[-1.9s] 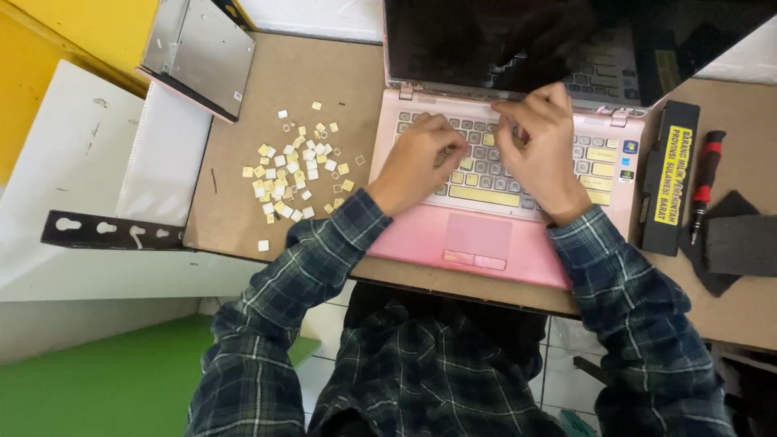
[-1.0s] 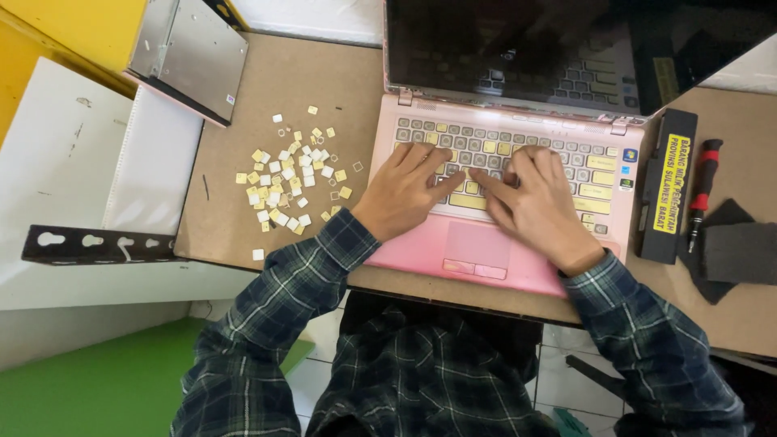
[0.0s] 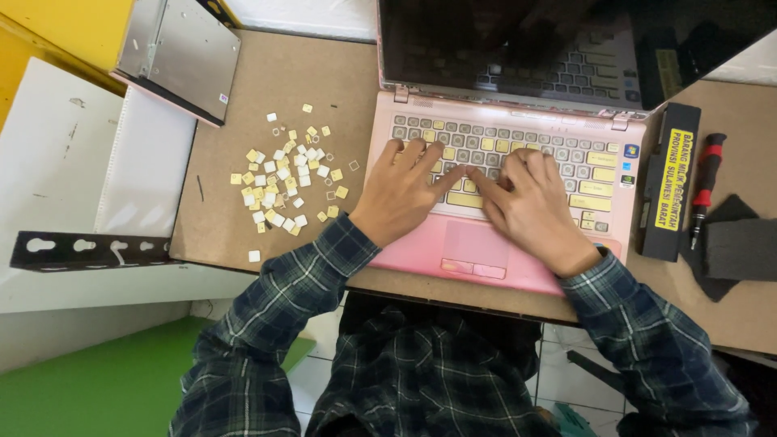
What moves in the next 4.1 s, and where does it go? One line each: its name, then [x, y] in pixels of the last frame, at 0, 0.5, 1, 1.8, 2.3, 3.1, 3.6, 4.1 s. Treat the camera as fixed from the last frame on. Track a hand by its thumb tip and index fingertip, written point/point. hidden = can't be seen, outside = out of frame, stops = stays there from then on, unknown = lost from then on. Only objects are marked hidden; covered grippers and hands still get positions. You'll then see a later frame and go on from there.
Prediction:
left hand: [449, 171]/[461, 169] [449, 170]/[459, 168] [446, 176]/[461, 167] [440, 143]/[448, 135] [435, 137]/[444, 131] [473, 200]/[484, 192] [289, 187]/[296, 183] [324, 196]/[326, 187]
right hand: [484, 189]/[472, 174] [474, 205]/[470, 178] [478, 195]/[471, 179] [503, 175]/[495, 163] [473, 197]/[468, 180] [483, 212]/[483, 183] [483, 196]/[477, 188] [488, 193]/[483, 189]

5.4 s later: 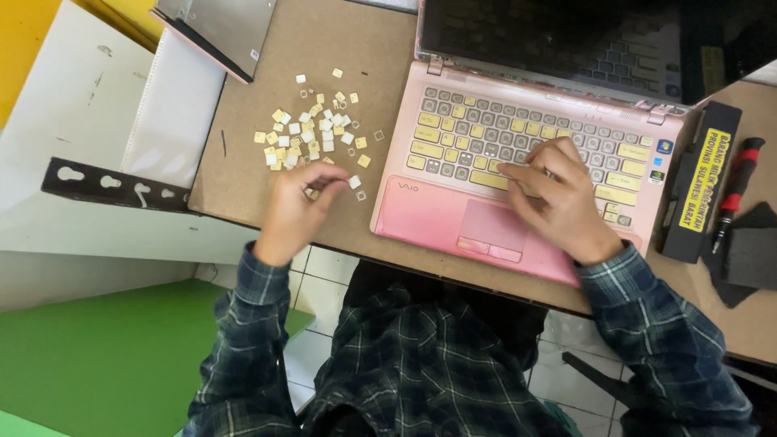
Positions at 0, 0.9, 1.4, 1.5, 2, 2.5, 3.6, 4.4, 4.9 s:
white square outer key-hinge frame: hidden [458, 204] [476, 199] [481, 198] [648, 112] [652, 125] [656, 116] [748, 104] [744, 99]
left hand: [345, 183]/[352, 177] [343, 153]/[348, 146] [355, 156]/[346, 150] [353, 156]/[348, 156] [354, 149]/[354, 147] [353, 147]/[353, 148] [378, 100]/[380, 97] [742, 33]/outside [734, 53]/outside
right hand: [513, 179]/[504, 169] [459, 206]/[453, 197] [474, 202]/[468, 189] [478, 202]/[475, 188] [647, 114]/[651, 105] [644, 118]/[646, 110] [654, 115]/[650, 111] [737, 113]/outside [731, 108]/[761, 88]

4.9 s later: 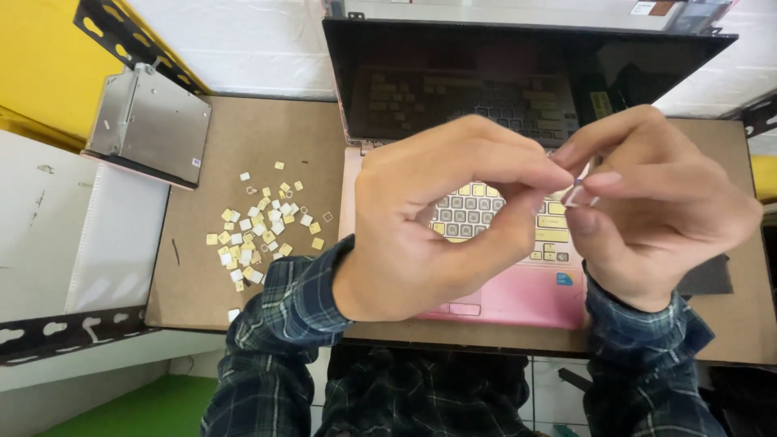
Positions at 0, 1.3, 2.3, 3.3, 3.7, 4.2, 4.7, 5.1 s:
white square outer key-hinge frame: [580, 195] [593, 229] [631, 215] [582, 214] [580, 212] [576, 210] [580, 200] [579, 187]
small white inner key-hinge clip: [571, 186] [568, 235] [569, 221] [562, 218] [560, 222] [563, 216] [564, 201] [554, 187]
left hand: [544, 188]/[563, 185] [564, 227]/[576, 228] [559, 225]/[579, 211] [561, 212]/[580, 208] [548, 211]/[559, 223] [548, 212]/[558, 218] [555, 183]/[569, 192] [545, 176]/[558, 185]
right hand: [574, 201]/[588, 187] [585, 231]/[597, 207] [624, 226]/[659, 198] [585, 212]/[623, 138] [575, 223]/[609, 151] [578, 221]/[609, 137] [573, 199]/[595, 151] [563, 193]/[572, 161]

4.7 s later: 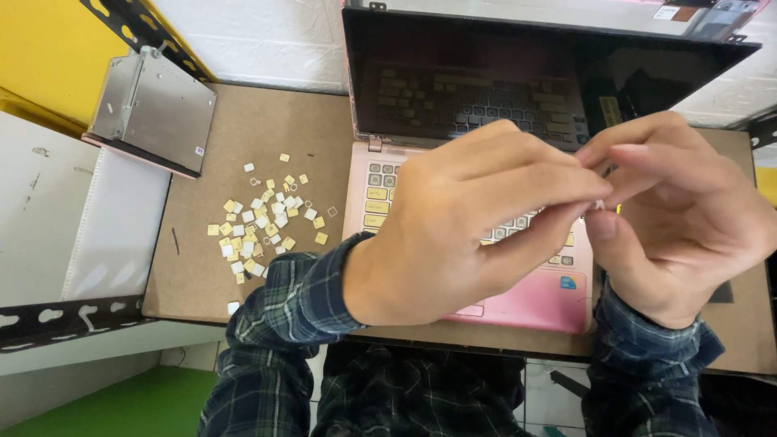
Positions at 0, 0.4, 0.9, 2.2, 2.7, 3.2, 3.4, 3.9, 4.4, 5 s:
white square outer key-hinge frame: [603, 204] [603, 191] [602, 176] [591, 187] [589, 177] [583, 177] [588, 173] [588, 181] [590, 183] [604, 171]
small white inner key-hinge clip: [596, 204] [588, 190] [577, 171] [574, 173] [570, 171] [568, 171] [574, 173] [577, 185] [581, 189] [559, 155]
left hand: [587, 186]/[604, 196] [576, 179]/[592, 188] [561, 161]/[586, 167] [557, 160]/[587, 170] [564, 164]/[584, 171] [565, 162]/[585, 164] [561, 163]/[579, 169] [571, 179]/[580, 183] [566, 181]/[587, 181] [545, 150]/[562, 149]
right hand: [596, 203]/[622, 155] [586, 196]/[597, 165] [607, 174]/[606, 159] [590, 191]/[598, 172] [588, 181]/[600, 160] [585, 173]/[631, 123] [585, 173]/[630, 119] [585, 170]/[639, 109] [583, 181]/[628, 125] [607, 166]/[613, 157]

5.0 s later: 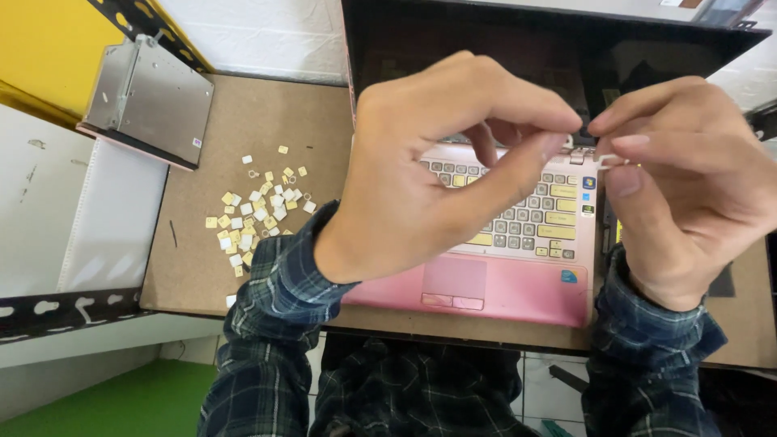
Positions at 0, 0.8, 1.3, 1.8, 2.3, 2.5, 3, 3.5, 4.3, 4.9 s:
white square outer key-hinge frame: [611, 161] [617, 159] [611, 158] [628, 154] [610, 159] [618, 156] [613, 170] [613, 182] [618, 181] [621, 180]
small white inner key-hinge clip: [568, 142] [567, 136] [558, 132] [578, 147] [594, 148] [600, 155] [611, 168] [611, 181] [615, 180] [617, 180]
left hand: [553, 137]/[571, 135] [540, 139]/[557, 137] [564, 136]/[584, 128] [591, 152]/[598, 150] [591, 151]/[595, 143] [605, 175]/[608, 177] [606, 168]/[607, 151] [607, 181]/[612, 117] [598, 193]/[606, 94] [615, 191]/[606, 84]
right hand: [614, 157]/[620, 147] [621, 161]/[629, 145] [610, 156]/[621, 147] [626, 153]/[642, 142] [602, 157]/[641, 132] [606, 161]/[651, 124] [591, 170]/[617, 149] [589, 182]/[618, 162] [589, 197]/[617, 181] [621, 179]/[626, 175]

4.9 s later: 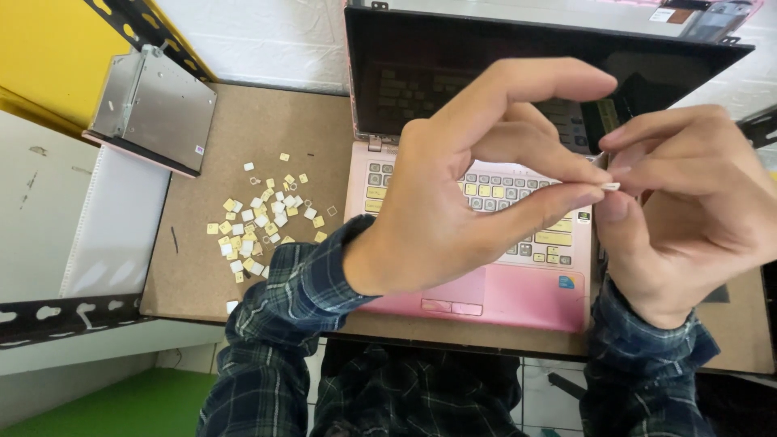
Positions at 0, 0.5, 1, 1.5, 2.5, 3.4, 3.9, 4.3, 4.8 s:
white square outer key-hinge frame: [612, 186] [613, 187] [598, 210] [603, 207] [609, 202] [600, 200] [604, 192] [597, 186] [599, 180]
small white inner key-hinge clip: [608, 186] [611, 187] [595, 210] [600, 207] [607, 202] [598, 200] [602, 192] [595, 186] [597, 180]
left hand: [605, 196]/[595, 96] [610, 190]/[600, 192] [584, 209]/[588, 203] [594, 206]/[594, 206] [594, 204]/[597, 211] [591, 194]/[581, 205] [590, 172]/[575, 188] [576, 166]/[575, 182] [586, 173]/[581, 186]
right hand: [612, 185]/[617, 181] [605, 190]/[605, 198] [600, 214]/[603, 215] [605, 215]/[603, 208] [609, 201]/[612, 200] [598, 197]/[597, 206] [602, 191]/[604, 201] [593, 187]/[598, 191] [596, 180]/[597, 185]

